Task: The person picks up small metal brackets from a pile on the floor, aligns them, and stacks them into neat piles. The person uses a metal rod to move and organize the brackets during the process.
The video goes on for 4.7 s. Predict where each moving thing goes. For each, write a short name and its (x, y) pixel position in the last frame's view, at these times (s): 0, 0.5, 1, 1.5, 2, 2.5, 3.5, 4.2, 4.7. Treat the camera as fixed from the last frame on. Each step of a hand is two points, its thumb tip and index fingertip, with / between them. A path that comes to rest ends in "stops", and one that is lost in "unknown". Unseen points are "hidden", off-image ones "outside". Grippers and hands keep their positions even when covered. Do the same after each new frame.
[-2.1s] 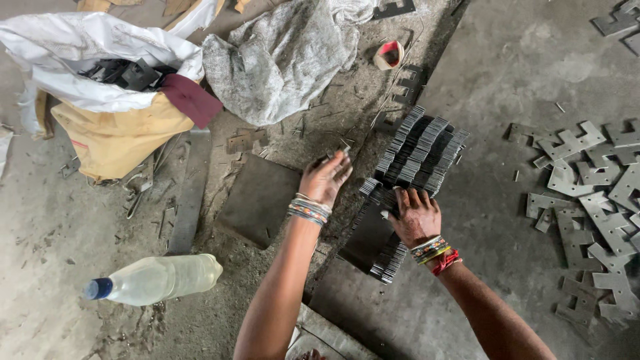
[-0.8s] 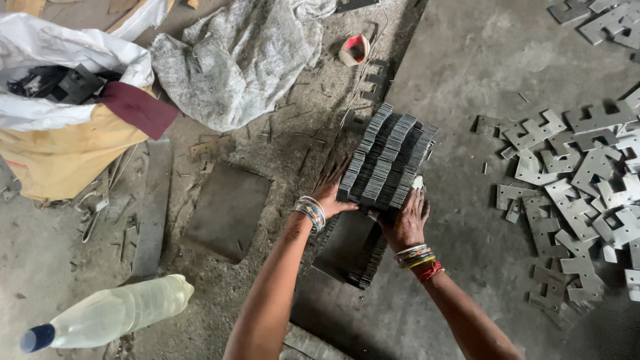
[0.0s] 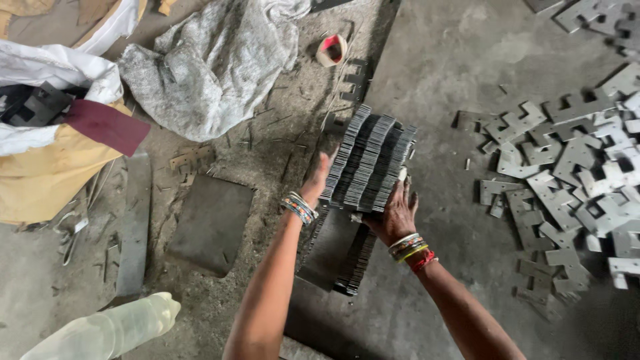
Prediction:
stack of E-shaped metal brackets: (370, 163) (392, 160) stops
two-pronged hooked metal rod: hidden outside outside outside (621, 358) outside outside outside outside
loose pile of E-shaped metal brackets: (558, 185) (558, 185) (558, 185) (558, 185) outside outside (631, 167) (606, 180) (616, 226)
left hand: (322, 155)/(331, 152) (355, 172)/(339, 137) (454, 284)/(475, 248) (351, 270)/(372, 255) (363, 301)/(388, 268) (370, 283)/(395, 271) (401, 263)/(411, 254) (400, 262)/(408, 255) (389, 270)/(400, 265)
right hand: (358, 220)/(398, 173) (445, 283)/(476, 253) outside outside outside outside outside (593, 288)/(627, 270) outside

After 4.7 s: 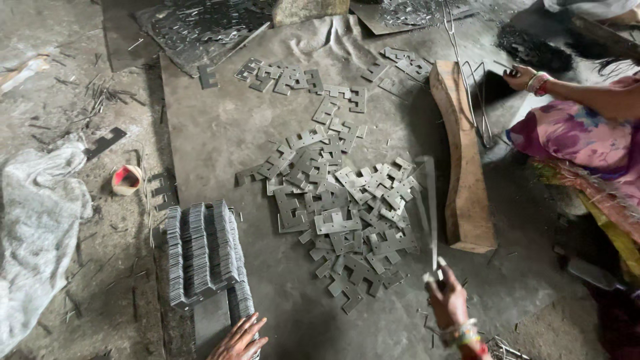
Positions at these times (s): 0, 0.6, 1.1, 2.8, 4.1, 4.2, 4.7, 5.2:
two-pronged hooked metal rod: (432, 225) (413, 198) (406, 136) (260, 100) (366, 150) (365, 145) (303, 127) (362, 210)
loose pile of E-shaped metal brackets: (345, 210) (330, 204) (333, 209) (340, 193) (337, 215) (337, 214) (335, 203) (326, 208)
left hand: (260, 348)/(267, 336) (262, 347)/(265, 336) (256, 330)/(257, 323) unknown
right hand: (424, 283)/(433, 264) (412, 244)/(428, 233) (393, 153)/(399, 152) (275, 122)/(282, 115) (361, 181)/(371, 176) (356, 171)/(366, 167) (302, 148)/(312, 141) (386, 254)/(390, 236)

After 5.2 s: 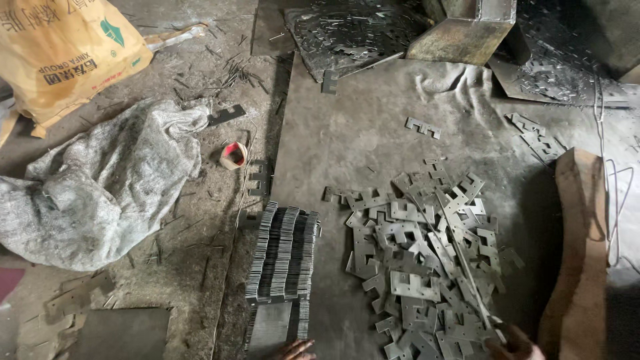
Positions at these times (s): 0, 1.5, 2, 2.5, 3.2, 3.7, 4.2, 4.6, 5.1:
two-pronged hooked metal rod: (468, 275) (441, 278) outside outside (465, 359) outside (523, 354) (577, 338) (499, 335)
loose pile of E-shaped metal brackets: (425, 255) (438, 273) (445, 278) (459, 294) stops
left hand: outside/(324, 351) outside outside outside outside outside outside outside outside
right hand: (486, 337)/(493, 318) (434, 297)/(441, 283) outside outside outside outside outside outside outside

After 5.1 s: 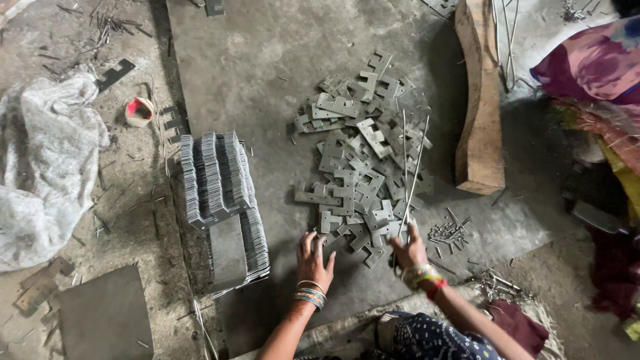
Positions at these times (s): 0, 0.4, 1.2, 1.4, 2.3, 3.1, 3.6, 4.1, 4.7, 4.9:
two-pronged hooked metal rod: (410, 185) (424, 190) (389, 129) (380, 155) (403, 146) (368, 173) (440, 160) (440, 165) stops
left hand: (333, 253)/(323, 236) (333, 247)/(306, 222) stops
right hand: (392, 238)/(409, 222) (410, 252)/(424, 235) (388, 164)/(389, 156) (385, 211)/(394, 194) (401, 202)/(413, 186) (391, 231)/(397, 212) (456, 212)/(464, 193) (409, 192)/(434, 180) (410, 190)/(433, 172) (418, 184)/(433, 173)

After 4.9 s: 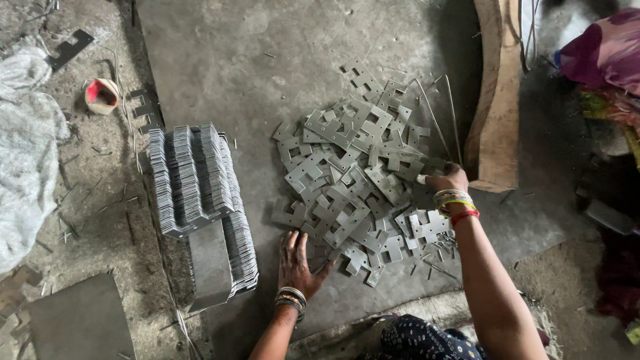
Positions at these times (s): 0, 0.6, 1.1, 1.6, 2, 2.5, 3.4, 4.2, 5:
small bunch of E-shaped metal brackets: (412, 166) (417, 182) (372, 222) (360, 219) (356, 231) (328, 260) (325, 258) (330, 252) (335, 265)
left hand: (333, 261)/(303, 232) (326, 260)/(299, 234) (351, 230)/(334, 223) (337, 204)/(334, 208) (335, 230)/(338, 215) (295, 235)/(333, 233) (297, 235)/(328, 230) (300, 244)/(308, 237) (309, 243)/(340, 242)
right hand: (428, 179)/(445, 166) (445, 195)/(452, 186) (406, 227)/(406, 219) (407, 227)/(413, 209) (380, 230)/(377, 221) (369, 242)/(358, 226) (371, 248)/(391, 231) (390, 235)/(401, 215) (437, 238)/(427, 221)

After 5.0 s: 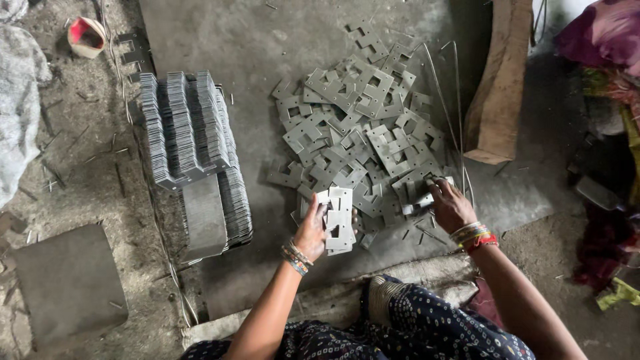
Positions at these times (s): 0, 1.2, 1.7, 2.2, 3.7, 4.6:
left hand: (313, 195)/(344, 198) (328, 196)/(331, 194) (350, 206)/(348, 200) (347, 208)/(350, 211) (329, 195)/(349, 201) (339, 200)/(342, 196)
right hand: (439, 201)/(431, 184) (407, 182)/(405, 164) (430, 195)/(423, 172) (418, 200)/(418, 186) (452, 134)/(454, 127) (395, 190)/(391, 177)

